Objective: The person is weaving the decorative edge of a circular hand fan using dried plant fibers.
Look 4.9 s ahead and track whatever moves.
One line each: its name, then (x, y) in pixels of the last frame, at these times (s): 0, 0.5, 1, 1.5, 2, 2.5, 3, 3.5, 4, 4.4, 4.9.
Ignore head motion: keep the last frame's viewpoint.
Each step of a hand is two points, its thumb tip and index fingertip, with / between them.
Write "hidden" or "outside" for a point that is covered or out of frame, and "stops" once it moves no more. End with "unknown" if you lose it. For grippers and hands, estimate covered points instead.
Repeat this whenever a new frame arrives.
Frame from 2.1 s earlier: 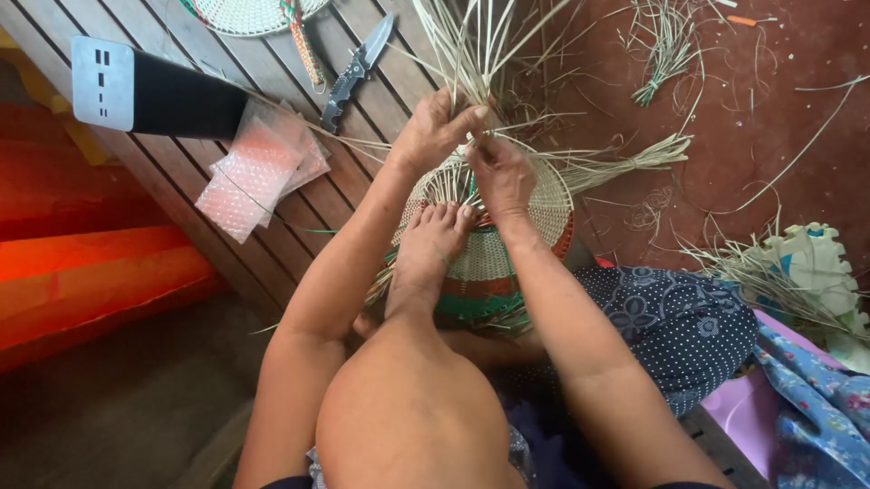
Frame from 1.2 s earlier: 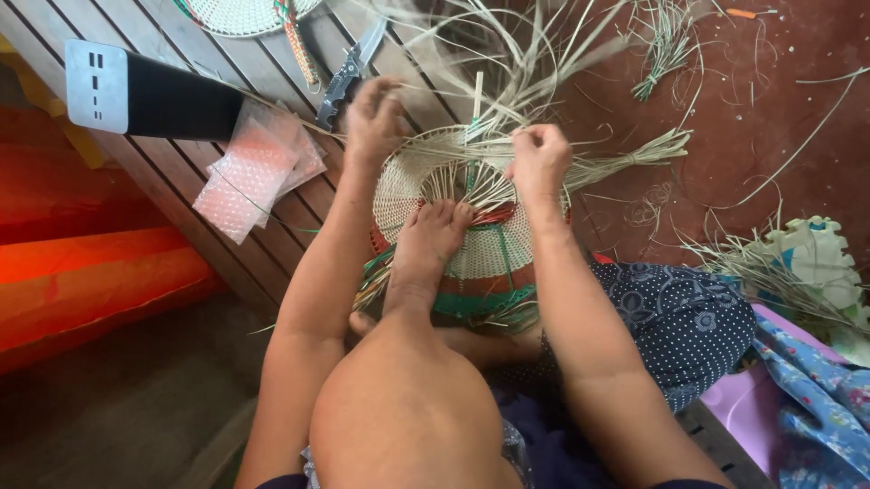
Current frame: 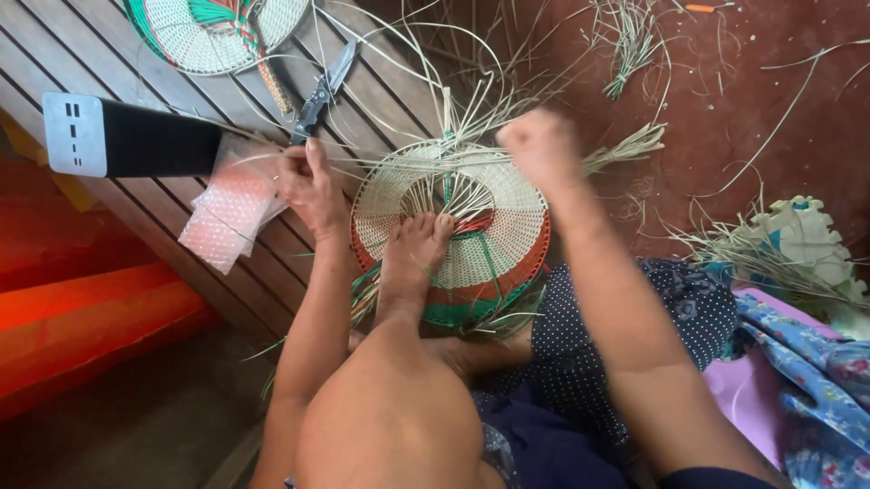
bunch of pale dried weaving fibers: (451, 156) (443, 153) (448, 151) (450, 146) (452, 149) (448, 148) (448, 156) (448, 155) (462, 137) (471, 131) (460, 116)
left hand: (312, 140)/(312, 149) (361, 130)/(315, 111) (425, 147)/(424, 143) (447, 138)/(443, 136) (446, 145)/(445, 137) (437, 135)/(439, 132) (391, 120)/(407, 120) (363, 118)/(375, 113) (462, 148)/(456, 134) (465, 142)/(484, 109) (456, 139)/(462, 119)
right hand: (506, 136)/(511, 145) (472, 147)/(472, 144) (467, 154)/(468, 155) (455, 158)/(465, 151) (457, 145)/(464, 145) (404, 104)/(397, 101) (471, 155)/(469, 147) (477, 158)/(481, 160) (464, 174)/(452, 160) (461, 178)/(455, 175) (438, 150)/(451, 152)

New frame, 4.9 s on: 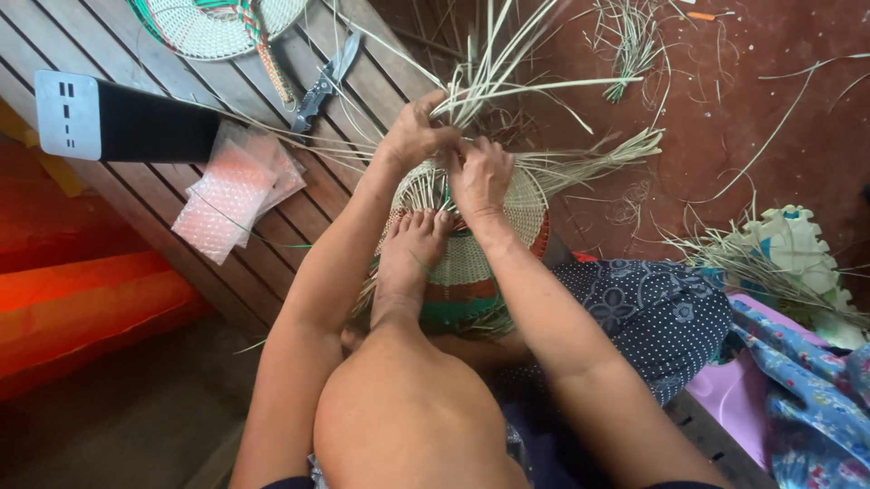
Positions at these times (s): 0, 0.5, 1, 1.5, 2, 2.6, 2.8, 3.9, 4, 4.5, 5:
bunch of pale dried weaving fibers: (461, 111) (452, 118) (446, 119) (444, 121) (443, 135) (449, 126) (461, 129) (421, 151) (423, 152) (443, 146) (447, 146)
left hand: (456, 135)/(463, 115) (458, 142)/(450, 139) (429, 149)/(429, 138) (436, 143)/(441, 136) (440, 151)/(439, 145) (456, 140)/(431, 154) (483, 144)/(457, 136) (406, 143)/(401, 139) (406, 144)/(400, 140) (261, 45)/(215, 31) (448, 135)/(439, 134)
right hand: (437, 146)/(450, 148) (441, 144)/(446, 147) (440, 148)/(442, 148) (436, 150)/(442, 143) (448, 138)/(451, 136) (513, 114)/(522, 63) (532, 110)/(540, 67) (450, 134)/(416, 122) (457, 134)/(440, 125) (608, 140)/(603, 138) (456, 131)/(455, 130)

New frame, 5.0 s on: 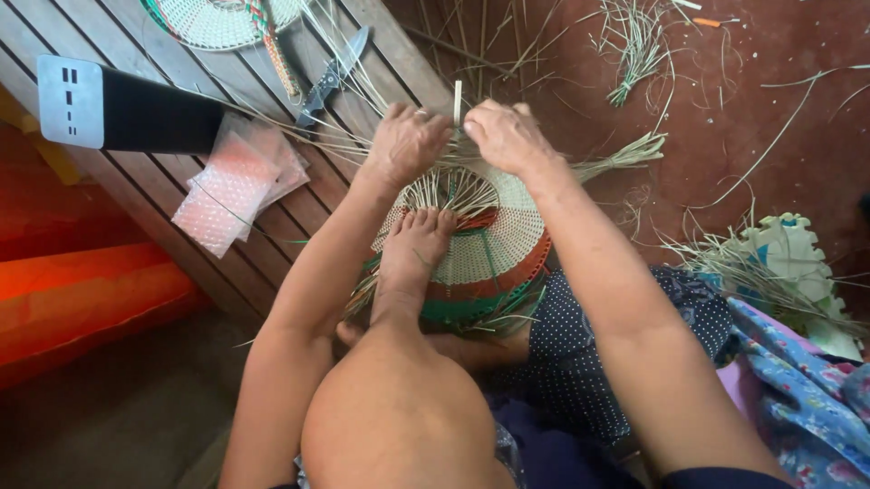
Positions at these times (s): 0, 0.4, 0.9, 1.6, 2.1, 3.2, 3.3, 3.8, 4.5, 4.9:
left hand: (457, 132)/(448, 130) (462, 139)/(436, 146) (450, 140)/(440, 141) (451, 143)/(439, 147) (443, 143)/(438, 141) (447, 152)/(446, 151) (447, 151)/(445, 147) (441, 148)/(439, 145) (449, 147)/(448, 143) (447, 153)/(451, 144)
right hand: (465, 128)/(464, 127) (466, 129)/(474, 140) (470, 133)/(467, 144) (465, 134)/(471, 149) (476, 139)/(468, 146) (465, 145)/(463, 154) (467, 144)/(464, 152) (470, 151)/(468, 146) (456, 151)/(465, 154) (464, 162)/(464, 159)

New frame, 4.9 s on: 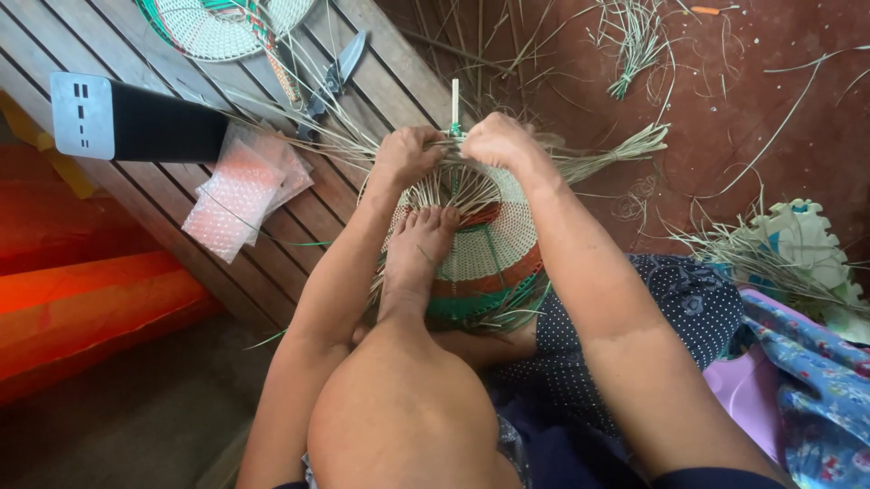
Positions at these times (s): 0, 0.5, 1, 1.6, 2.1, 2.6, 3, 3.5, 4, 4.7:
right hand: (462, 160)/(462, 157) (468, 161)/(472, 166) (456, 149)/(463, 149) (466, 145)/(465, 144) (470, 144)/(467, 146) (474, 151)/(463, 143) (473, 157)/(479, 149) (463, 152)/(479, 161) (477, 151)/(480, 150) (476, 151)/(482, 154)

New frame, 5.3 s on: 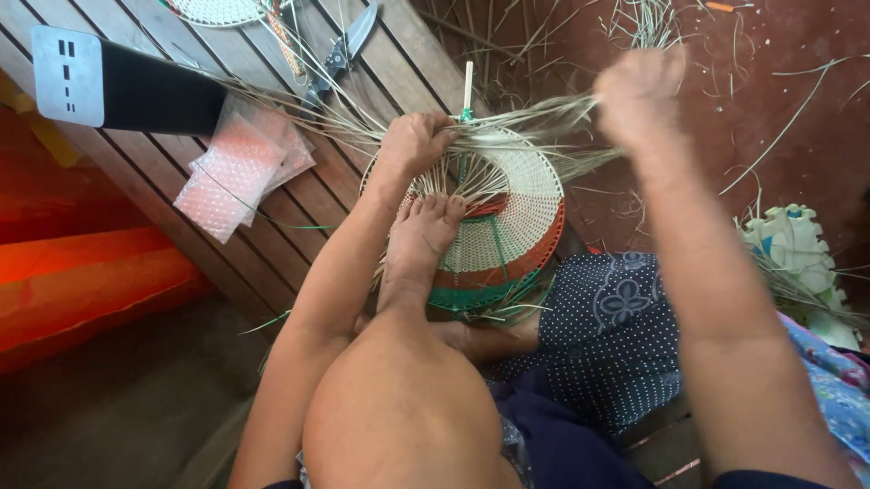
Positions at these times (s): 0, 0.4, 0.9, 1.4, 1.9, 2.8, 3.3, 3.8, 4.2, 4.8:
left hand: (455, 132)/(450, 131) (455, 143)/(452, 133) (455, 140)/(451, 130) (462, 142)/(450, 137) (458, 143)/(450, 136) (450, 145)/(449, 133) (419, 123)/(417, 112) outside (460, 119)/(464, 94) (468, 121)/(444, 122)
right hand: (626, 111)/(615, 108) (524, 103)/(504, 117) (472, 133)/(484, 139) (491, 141)/(490, 135) (477, 141)/(482, 144) (492, 143)/(490, 140) (490, 137)/(486, 124) (490, 132)/(486, 116) (488, 130)/(484, 118) (481, 142)/(492, 130)

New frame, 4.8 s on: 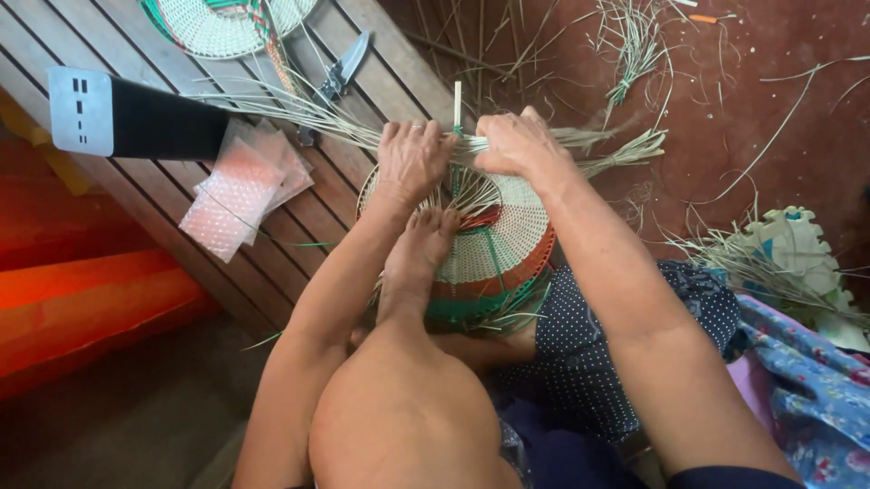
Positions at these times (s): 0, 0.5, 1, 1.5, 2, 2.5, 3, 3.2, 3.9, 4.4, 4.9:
left hand: (458, 140)/(435, 142) (457, 141)/(438, 144) (450, 141)/(431, 139) (337, 30)/outside (439, 165)/(431, 157) (461, 165)/(450, 164) stops
right hand: (471, 160)/(483, 148) (468, 139)/(465, 151) (461, 142)/(460, 143) (461, 146)/(464, 149) (460, 142)/(459, 144) (463, 139)/(461, 141) (463, 138)/(460, 141) (467, 143)/(464, 141) (485, 131)/(486, 136) (469, 147)/(476, 151) (470, 152)/(471, 147)

